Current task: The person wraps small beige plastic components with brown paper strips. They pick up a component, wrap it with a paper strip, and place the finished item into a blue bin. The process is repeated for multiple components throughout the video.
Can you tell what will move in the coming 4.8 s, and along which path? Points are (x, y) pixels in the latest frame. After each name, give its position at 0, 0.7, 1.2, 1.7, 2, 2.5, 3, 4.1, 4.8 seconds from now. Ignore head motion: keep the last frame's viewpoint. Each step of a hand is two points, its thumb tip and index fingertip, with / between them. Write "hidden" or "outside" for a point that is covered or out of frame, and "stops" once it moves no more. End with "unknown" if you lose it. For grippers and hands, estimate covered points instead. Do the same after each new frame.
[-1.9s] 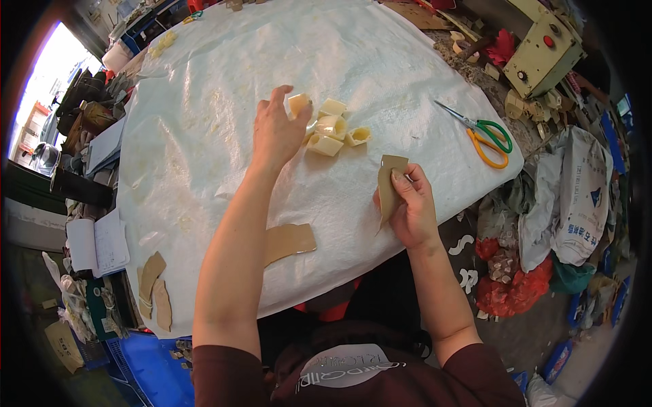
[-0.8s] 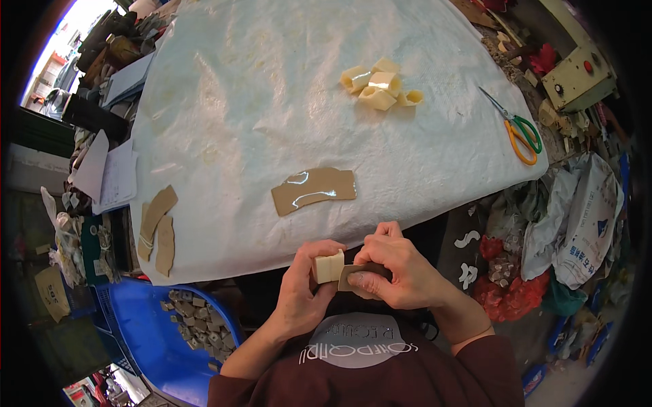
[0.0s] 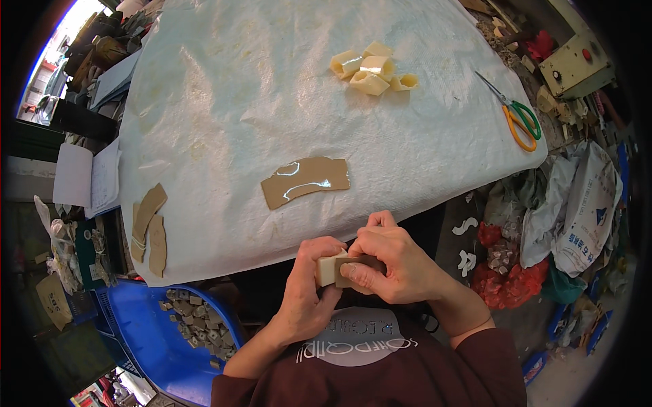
beige hollow plastic component: (328, 271) (336, 269) (341, 265) (331, 260) (330, 256) (338, 275) (350, 265) (356, 252) (362, 266)
brown paper strip: (354, 271) (359, 264) (364, 259) (358, 258) (371, 249) (393, 244) (397, 243) (388, 245) (387, 252)
left hand: (338, 282)/(337, 251) (340, 278)/(344, 249) (345, 278)/(347, 248) (345, 274)/(334, 240) (344, 270)/(328, 245) (345, 297)/(335, 263) (367, 296)/(343, 230) (369, 264)/(350, 236) (368, 282)/(363, 240)
right hand: (348, 277)/(356, 266) (354, 268)/(355, 252) (357, 266)/(357, 252) (356, 284)/(365, 249) (340, 296)/(332, 261) (371, 265)/(368, 259) (372, 267)/(366, 253) (382, 254)/(387, 245) (380, 260)/(388, 251)

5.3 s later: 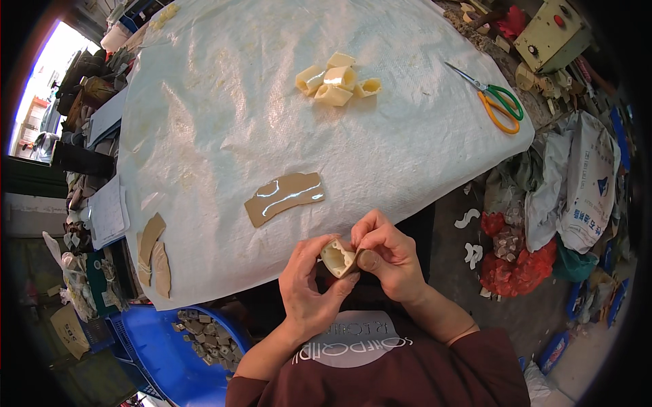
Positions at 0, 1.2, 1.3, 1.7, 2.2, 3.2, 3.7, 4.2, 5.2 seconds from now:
beige hollow plastic component: (339, 258) (344, 266) (346, 267) (349, 275) (345, 258) (336, 252) (343, 256) stops
brown paper strip: (354, 265) (345, 268) (347, 269) (350, 276) (345, 259) (337, 253) (343, 257) stops
left hand: (354, 273)/(335, 236) (361, 272)/(340, 258) (366, 276)/(341, 261) (372, 280)/(343, 268) (365, 257)/(337, 254) (353, 252)/(326, 248) (357, 255)/(333, 256) (356, 255)/(327, 252) (361, 255)/(333, 252)
right hand: (356, 264)/(360, 253) (357, 261)/(366, 261) (358, 263)/(366, 262) (365, 260)/(349, 239) (363, 247)/(344, 233) (348, 266)/(337, 228) (347, 268)/(343, 238) (341, 280)/(339, 229) (352, 270)/(344, 236)

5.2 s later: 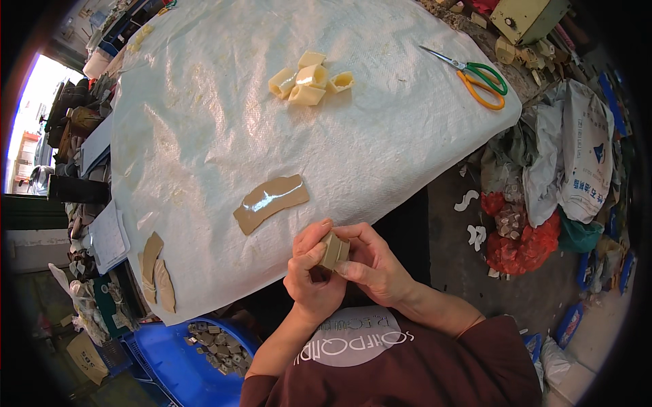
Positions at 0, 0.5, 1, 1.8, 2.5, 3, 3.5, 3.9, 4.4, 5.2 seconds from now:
beige hollow plastic component: (333, 251) (330, 253) (335, 256) (337, 261) (333, 255) (337, 261) (347, 264) (342, 262) (341, 254) (325, 256)
brown paper strip: (334, 252) (330, 253) (335, 257) (337, 262) (331, 256) (336, 261) (347, 268) (349, 272) (335, 260) (325, 249)
left hand: (351, 251)/(321, 251) (349, 253)/(317, 252) (354, 256)/(325, 254) (356, 260)/(327, 250) (346, 273)/(324, 237) (340, 283)/(339, 235) (366, 280)/(353, 241) (336, 288)/(339, 220) (354, 273)/(345, 223) (320, 259)/(322, 213)
right hand: (342, 268)/(332, 235) (342, 267)/(331, 234) (345, 255)/(339, 242) (347, 251)/(338, 232) (354, 265)/(335, 230) (351, 267)/(336, 228) (335, 254)/(336, 240) (349, 277)/(323, 250) (342, 248)/(323, 236) (335, 271)/(321, 244)

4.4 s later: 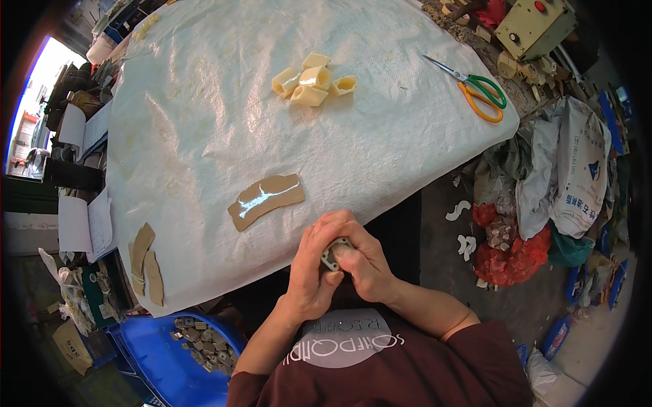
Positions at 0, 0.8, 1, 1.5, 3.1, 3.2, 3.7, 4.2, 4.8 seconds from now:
beige hollow plastic component: (335, 254) (319, 256) (315, 265) (317, 269) (302, 241) (311, 235) (324, 241) (319, 251) (340, 275)
brown paper strip: (329, 260) (318, 249) (310, 255) (310, 261) (302, 242) (311, 235) (322, 235) (318, 245) (340, 275)
left hand: (347, 274)/(340, 224) (314, 258)/(317, 213) (278, 255)/(312, 209) (314, 254)/(329, 233) (297, 254)/(284, 210) (302, 258)/(280, 210) (317, 252)/(319, 218) (301, 251)/(319, 228) (327, 273)/(341, 249)
right hand: (336, 249)/(317, 236) (328, 271)/(315, 244) (320, 277)/(310, 251) (319, 276)/(305, 250) (318, 260)/(314, 217) (321, 255)/(319, 211) (335, 246)/(328, 228) (330, 256)/(323, 236) (329, 251)/(331, 263)

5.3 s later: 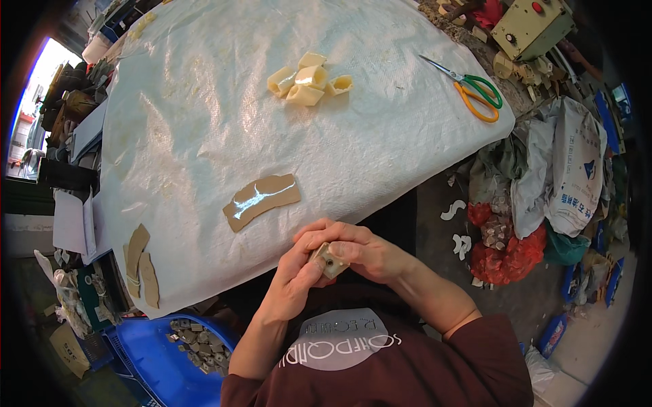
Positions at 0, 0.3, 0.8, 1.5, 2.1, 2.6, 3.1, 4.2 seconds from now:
beige hollow plastic component: (330, 260) (328, 258) (326, 259) (205, 344) hidden hidden hidden hidden
brown paper strip: (330, 260) (328, 258) (326, 261) (205, 344) hidden hidden hidden hidden
brown paper strip: (261, 198) (261, 198) (261, 198) (242, 208) (244, 187) (342, 180) (395, 147) (367, 142)
beige hollow plastic component: (282, 81) (282, 81) (282, 81) (282, 81) (282, 81) (282, 81) (295, 87) (258, 64)
beige hollow plastic component: (312, 77) (312, 77) (312, 77) (312, 77) (312, 77) (312, 77) (312, 77) (278, 59)
beige hollow plastic component: (312, 61) (312, 61) (312, 61) (312, 61) (312, 61) (312, 61) (312, 61) (267, 45)
left hand: (319, 257)/(332, 238) (309, 248)/(332, 232) (307, 244)/(325, 229) (209, 342)/(198, 338) (256, 230)/(255, 208) (319, 196)/(336, 165) (289, 97)/(294, 75) (253, 72)/(252, 57)
right hand: (334, 244)/(309, 248) (334, 243)/(305, 243) (332, 254)/(304, 236) (262, 219)/(261, 207) (262, 182)/(262, 179) (364, 170)/(363, 160) (390, 146)/(391, 138) (369, 129)/(357, 112)

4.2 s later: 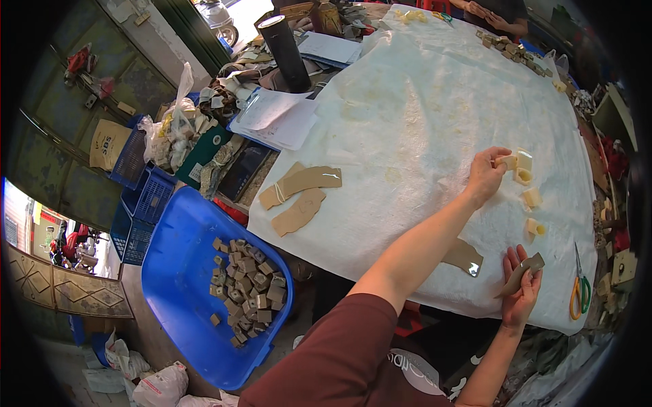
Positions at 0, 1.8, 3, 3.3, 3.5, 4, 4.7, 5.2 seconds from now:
brown paper strip: (521, 274) (459, 328) (461, 323) (464, 322) stops
beige hollow plastic component: (506, 162) (434, 310) (434, 319) (441, 321) (439, 321) (440, 317) (441, 318) (448, 312)
beige hollow plastic component: (523, 176) (481, 178) stops
beige hollow plastic component: (524, 160) (471, 163) stops
left hand: (502, 165)/(506, 154) (421, 323)/(443, 300) (421, 331)/(449, 307) (427, 328)/(460, 305) (425, 329)/(455, 305) (428, 327)/(456, 305) (432, 329)/(456, 308) (438, 335)/(460, 302)
right hand: (531, 269)/(530, 252) (445, 334)/(454, 329) (448, 325)/(456, 319) (449, 324)/(459, 317) (448, 327)/(458, 318) (446, 327)/(457, 318) (449, 325)/(457, 317) (444, 331)/(463, 307)

